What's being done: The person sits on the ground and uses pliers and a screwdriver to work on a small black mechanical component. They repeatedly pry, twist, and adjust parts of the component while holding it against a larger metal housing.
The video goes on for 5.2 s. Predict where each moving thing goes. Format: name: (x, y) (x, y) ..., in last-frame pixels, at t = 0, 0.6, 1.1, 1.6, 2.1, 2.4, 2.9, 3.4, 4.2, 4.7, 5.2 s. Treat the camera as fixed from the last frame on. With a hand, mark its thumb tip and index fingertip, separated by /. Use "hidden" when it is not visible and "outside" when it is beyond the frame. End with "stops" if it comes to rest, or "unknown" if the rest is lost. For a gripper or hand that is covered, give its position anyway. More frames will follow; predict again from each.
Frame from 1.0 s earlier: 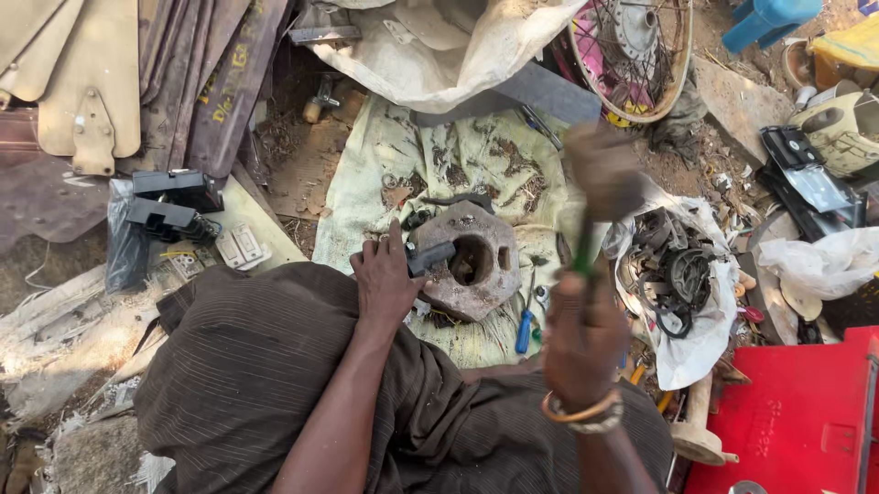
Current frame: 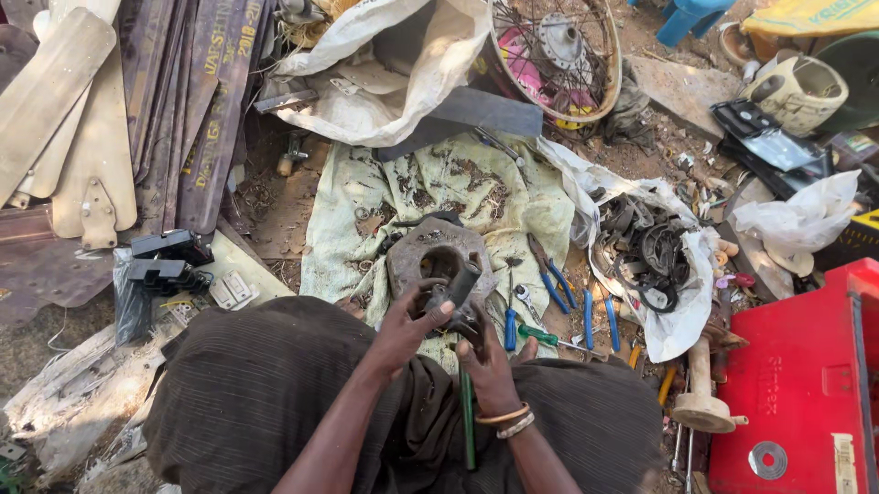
green-handled hammer: (466, 387) (466, 387) (466, 387) (466, 387) (454, 353) (455, 346) (419, 282) (489, 251) (438, 275) (421, 277) (427, 281)
black component with cylindrical stem: (453, 298) (457, 340) (443, 331) (404, 292) (375, 256) (384, 260) (388, 270) (393, 265) (391, 275) (379, 263) (387, 269)
left hand: (452, 311)/(443, 283) (460, 332)/(460, 311) (421, 307)/(427, 295) (423, 311)/(403, 299) (377, 285)/(361, 244) (382, 289)/(370, 244) (382, 295)/(374, 252) (384, 294)/(377, 254) (384, 296)/(376, 250) (380, 298)/(371, 256) (386, 301)/(375, 257)
right hand: (455, 347)/(470, 309) (432, 366)/(459, 316) (431, 361)/(443, 315) (416, 362)/(433, 316) (436, 348)/(455, 332) (449, 339)/(439, 340) (415, 288)/(432, 261) (472, 273)/(467, 271) (440, 289)/(447, 316) (422, 298)/(431, 317) (434, 290)/(435, 310)

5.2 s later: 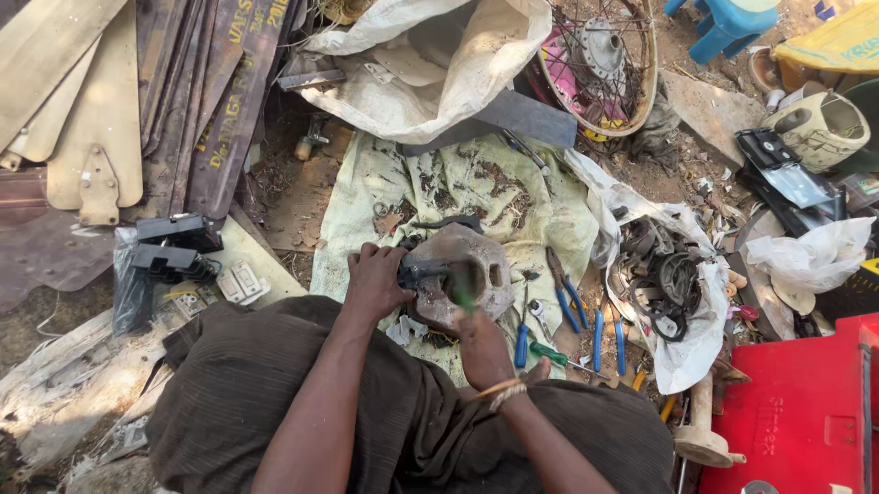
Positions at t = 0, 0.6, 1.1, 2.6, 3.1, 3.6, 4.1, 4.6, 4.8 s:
green-handled hammer: (463, 292) (467, 349) (482, 346) (482, 346) (478, 342) (519, 325) (500, 287) (469, 300) (569, 247)
black component with cylindrical stem: (418, 272) (418, 262) (511, 317) (439, 286) (430, 265) (431, 271) (435, 275) (425, 268) (432, 275)
left hand: (414, 305)/(406, 258) (443, 297)/(411, 256) (512, 332)/(495, 279) (460, 303)/(418, 277) (435, 279)/(411, 239) (430, 296)/(420, 251) (433, 299)/(421, 254) stops
right hand: (469, 301)/(466, 321) (473, 321)/(489, 304) (493, 328)/(506, 295) (446, 374)/(479, 323) (464, 353)/(482, 336) (517, 341)/(515, 323) (497, 304)/(510, 286) (463, 325)/(470, 306) (564, 294)/(560, 273)

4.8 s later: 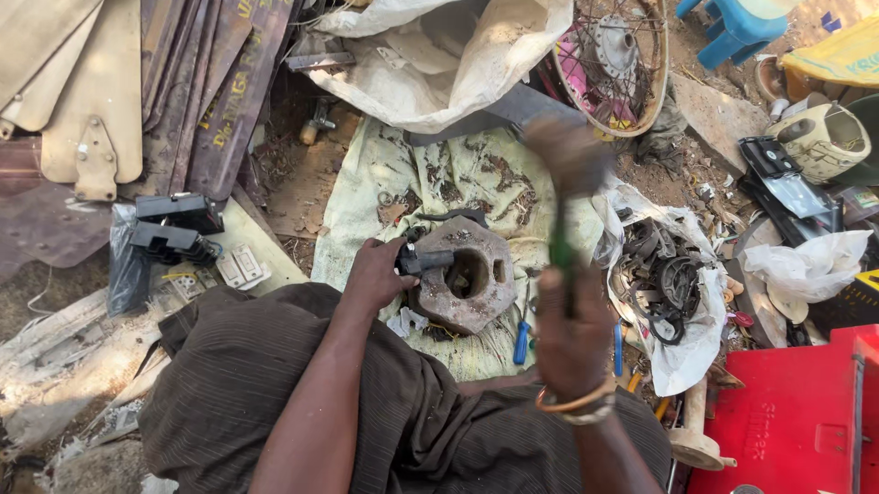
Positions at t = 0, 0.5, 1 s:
green-handled hammer: (563, 233) (524, 256) (477, 301)
right hand: (556, 280)/(552, 259) (524, 290)/(526, 269) (476, 318)/(468, 319)

